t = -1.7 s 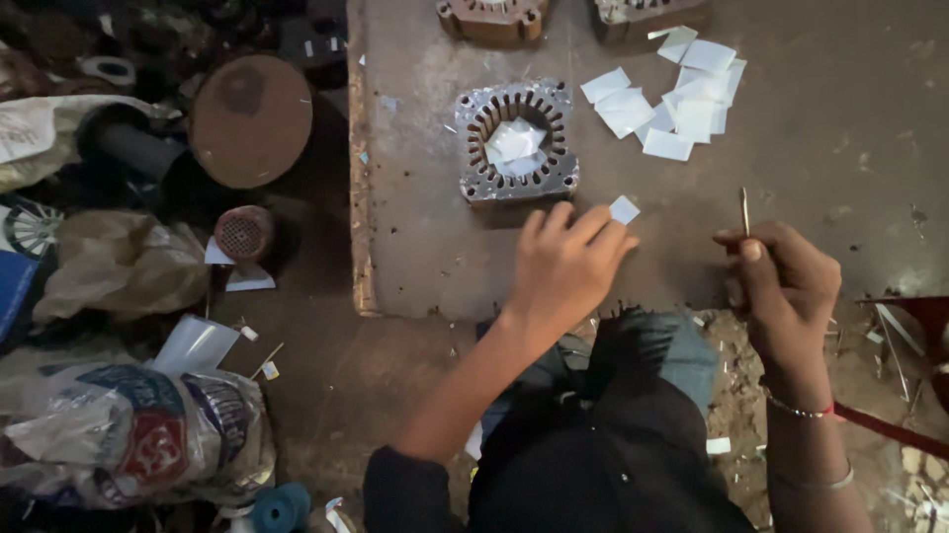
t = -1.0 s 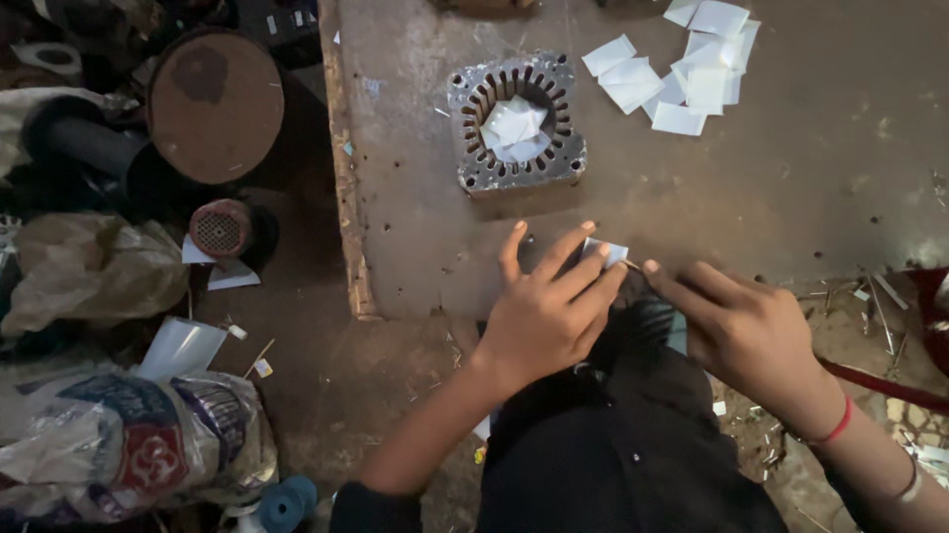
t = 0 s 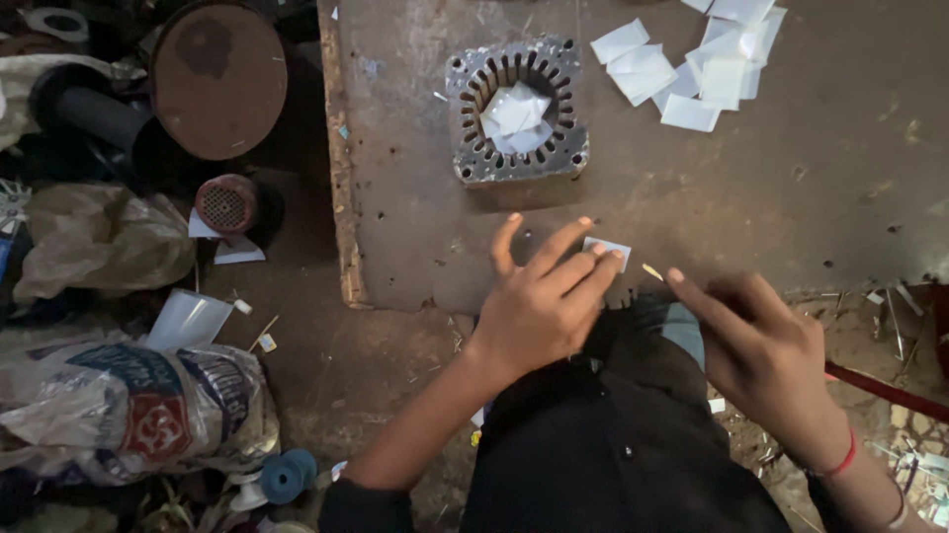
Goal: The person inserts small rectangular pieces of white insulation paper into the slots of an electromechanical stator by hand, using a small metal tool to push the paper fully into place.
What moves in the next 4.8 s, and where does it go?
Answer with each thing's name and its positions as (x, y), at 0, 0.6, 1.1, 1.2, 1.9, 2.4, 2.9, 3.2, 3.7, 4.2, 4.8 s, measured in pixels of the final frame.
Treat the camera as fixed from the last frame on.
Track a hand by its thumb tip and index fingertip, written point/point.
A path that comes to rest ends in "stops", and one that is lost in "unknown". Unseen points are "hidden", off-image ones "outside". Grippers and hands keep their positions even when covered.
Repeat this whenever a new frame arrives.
thin metal hand tool: (655, 274) (637, 251) (721, 231) (739, 233) (776, 228) (779, 232) (647, 250) (640, 259) (634, 271) (660, 303) (629, 255)
white insulation paper piece: (607, 255) (610, 251) (597, 285) hidden hidden hidden hidden hidden hidden hidden hidden
white insulation paper piece: (690, 114) (690, 114) (690, 114) (690, 114) (663, 168) (645, 204) (618, 246) (612, 241) (606, 244) (600, 248) (602, 260)
left hand: (603, 291)/(621, 261) (604, 295)/(615, 265) (598, 296)/(619, 284) (570, 235)/(589, 220) (633, 184)/(649, 144) (627, 247)/(640, 211) (618, 291)/(633, 256) (607, 294)/(622, 258) (611, 274)/(623, 238) (593, 268)/(607, 248) (601, 296)/(612, 264)
right hand: (710, 321)/(675, 277) (689, 333)/(653, 253) (753, 268)/(730, 236) (753, 253)/(743, 227) (781, 246)/(774, 231) (778, 246)/(772, 233) (696, 299)/(660, 258) (702, 319)/(651, 262) (704, 328)/(649, 274) (705, 337)/(677, 304) (689, 319)/(642, 258)

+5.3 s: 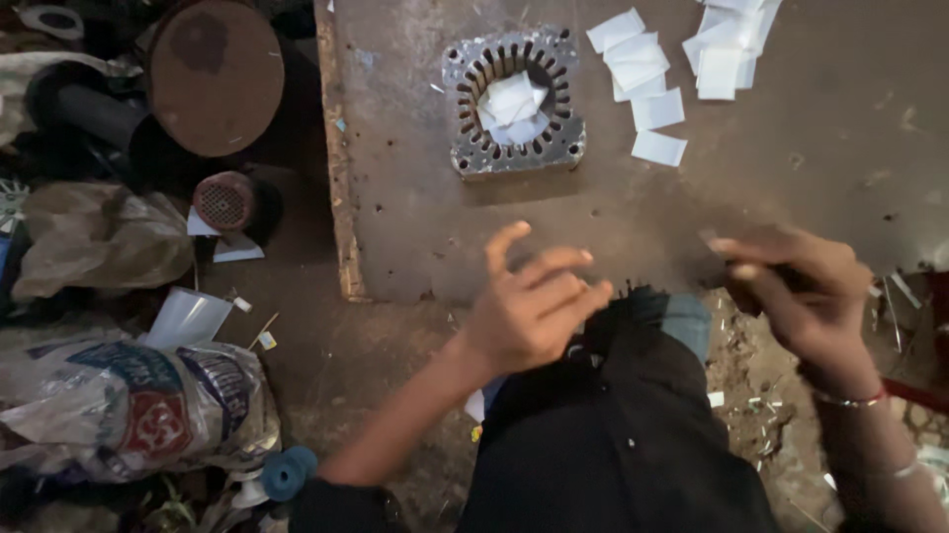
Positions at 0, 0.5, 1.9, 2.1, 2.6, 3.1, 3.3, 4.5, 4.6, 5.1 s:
thin metal hand tool: (710, 240) (734, 244) (614, 312) (649, 304) (622, 270) (629, 250) (625, 257) (734, 231) (733, 234) (673, 238)
white insulation paper piece: (658, 148) (658, 148) (592, 241) (594, 244) (597, 249) (595, 249) (593, 254) hidden hidden hidden
white insulation paper piece: (657, 110) (657, 110) (657, 110) (657, 110) (657, 110) (657, 110) (657, 110) (657, 110) (657, 119) (597, 250)
left hand: (597, 283)/(608, 270) (632, 205)/(646, 165) (595, 273)/(606, 252) (590, 277)/(599, 252) (585, 301)/(607, 271) (588, 285)/(605, 261) (590, 298)/(606, 270) (616, 165)/(625, 123) (649, 181)/(650, 130) (590, 297)/(610, 267)
right hand: (735, 269)/(720, 251) (749, 262)/(742, 245) (687, 344)/(637, 306) (707, 337)/(666, 305) (695, 311)/(635, 267) (688, 293)/(643, 254) (691, 304)/(637, 260) (744, 252)/(739, 234) (745, 254)/(738, 236) (714, 274)/(691, 240)

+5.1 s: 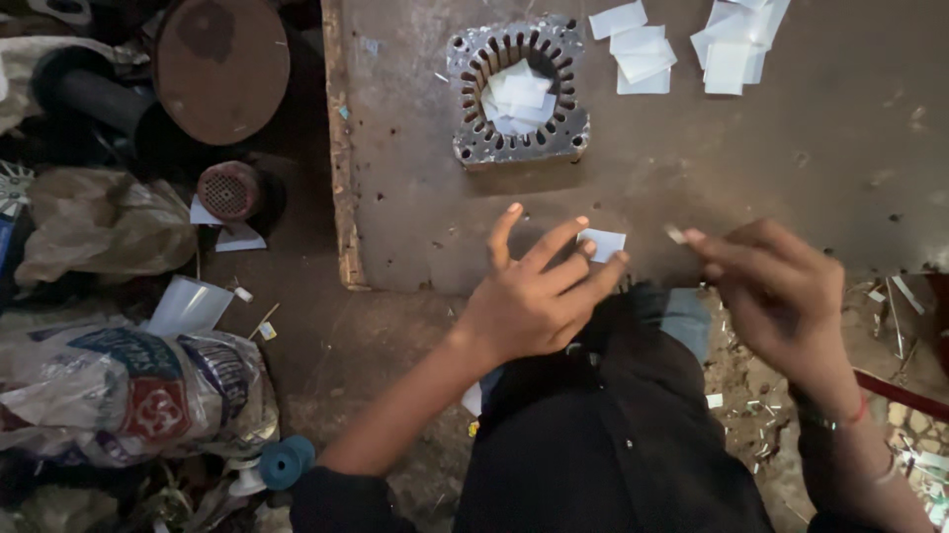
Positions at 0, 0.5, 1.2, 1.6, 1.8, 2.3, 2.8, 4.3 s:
thin metal hand tool: (678, 235) (630, 265) (631, 295) (634, 258) (625, 262) (618, 277) (715, 231) (736, 235)
white insulation paper piece: (601, 246) (604, 249) (601, 238) (594, 252) (596, 249) (592, 246) (538, 99) hidden
left hand: (593, 293)/(613, 263) (597, 294)/(610, 267) (604, 279)/(612, 258) (582, 294)/(605, 272) (587, 297)/(606, 270) (589, 289)/(596, 256) (535, 111)/(545, 86) (614, 242)/(622, 204)
right hand: (719, 272)/(696, 237) (700, 310)/(643, 263) (705, 336)/(649, 292) (695, 301)/(654, 267) (689, 305)/(638, 259) (693, 317)/(637, 275) (735, 254)/(724, 234) (751, 251)/(745, 228)

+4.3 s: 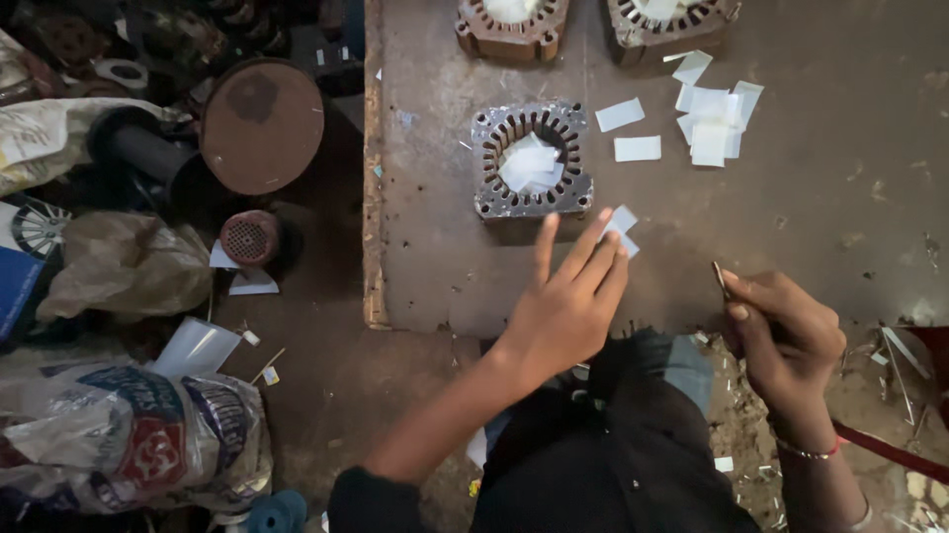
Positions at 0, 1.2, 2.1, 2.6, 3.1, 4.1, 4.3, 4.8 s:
thin metal hand tool: (721, 281) (632, 271) (709, 263) (702, 260) (666, 290) (626, 303) (630, 318) (749, 277)
white insulation paper piece: (623, 246) (609, 267) (616, 268) (614, 269) (615, 286) (601, 285) (610, 283) (542, 143)
white insulation paper piece: (618, 224) (598, 244) stops
left hand: (610, 286)/(617, 252) (599, 314)/(609, 278) (610, 309)/(624, 292) (625, 309)/(619, 287) (598, 310)/(615, 297) (606, 324)/(613, 289) (613, 331)/(615, 296) (546, 162)/(542, 135)
right hand: (735, 296)/(729, 275) (665, 354)/(646, 276) (731, 291)/(714, 267) (724, 287)/(707, 267) (701, 316)/(683, 291) (685, 355)/(641, 297) (714, 346)/(659, 309) (764, 293)/(758, 274)

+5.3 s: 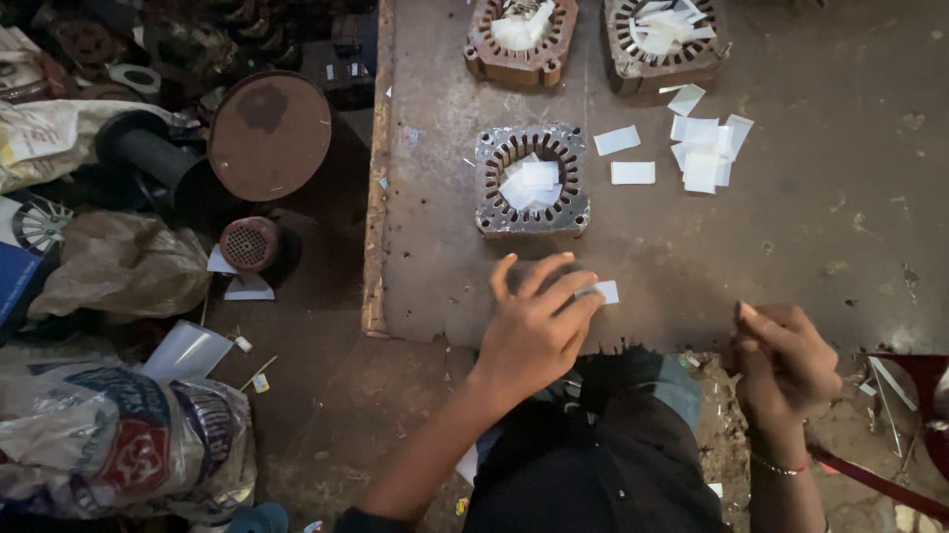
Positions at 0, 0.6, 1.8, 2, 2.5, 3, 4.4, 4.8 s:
thin metal hand tool: (738, 318) (626, 315) (739, 299) (720, 297) (725, 311) (734, 305) (636, 311) (618, 324)
white insulation paper piece: (598, 293) (601, 311) (598, 317) (582, 305) (578, 297) hidden (597, 306) (598, 309)
left hand: (588, 316)/(596, 301) (599, 348)/(614, 321) (592, 331)/(605, 319) (610, 335)/(611, 313) (593, 330)/(609, 316) (590, 342)/(623, 319) (580, 334)/(605, 316) (589, 352)/(602, 325)
right hand: (748, 322)/(744, 304) (682, 363)/(639, 316) (747, 321)/(742, 301) (736, 322)/(728, 300) (731, 326)/(721, 307) (738, 320)/(725, 301) (684, 356)/(652, 310) (678, 376)/(629, 320)

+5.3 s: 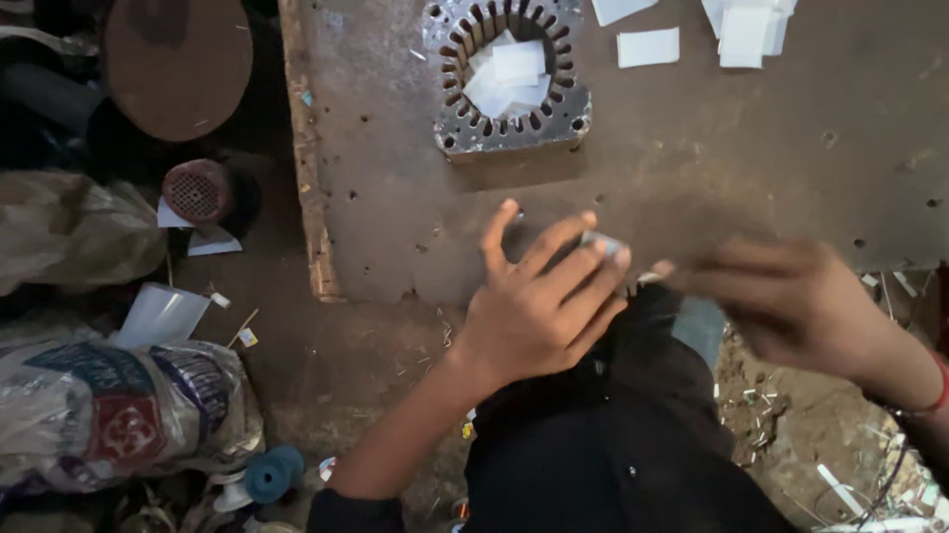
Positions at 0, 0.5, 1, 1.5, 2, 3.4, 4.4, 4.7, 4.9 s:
thin metal hand tool: (649, 277) (738, 234) (734, 248) (767, 234) (679, 237) (745, 234) (742, 241) (746, 239) (759, 245)
white insulation paper piece: (602, 246) (487, 64) stops
white insulation paper piece: (648, 47) (648, 47) (638, 55) (637, 126) (618, 226) (604, 212) (604, 230) stops
left hand: (614, 302)/(622, 263) (534, 67)/(530, 54) (643, 151)/(627, 71) (634, 185)/(626, 138) (619, 261)/(634, 241) (601, 262)/(620, 244) (595, 264)/(619, 246) (606, 263)/(614, 248) (607, 268)/(614, 253)
right hand: (736, 285)/(671, 269) (758, 251)/(744, 225) (755, 266)/(735, 237) (785, 254)/(766, 228) (739, 280)/(705, 239) (769, 250)/(751, 222) (763, 255)/(748, 229) (764, 251)/(756, 228) (782, 264)/(773, 237)

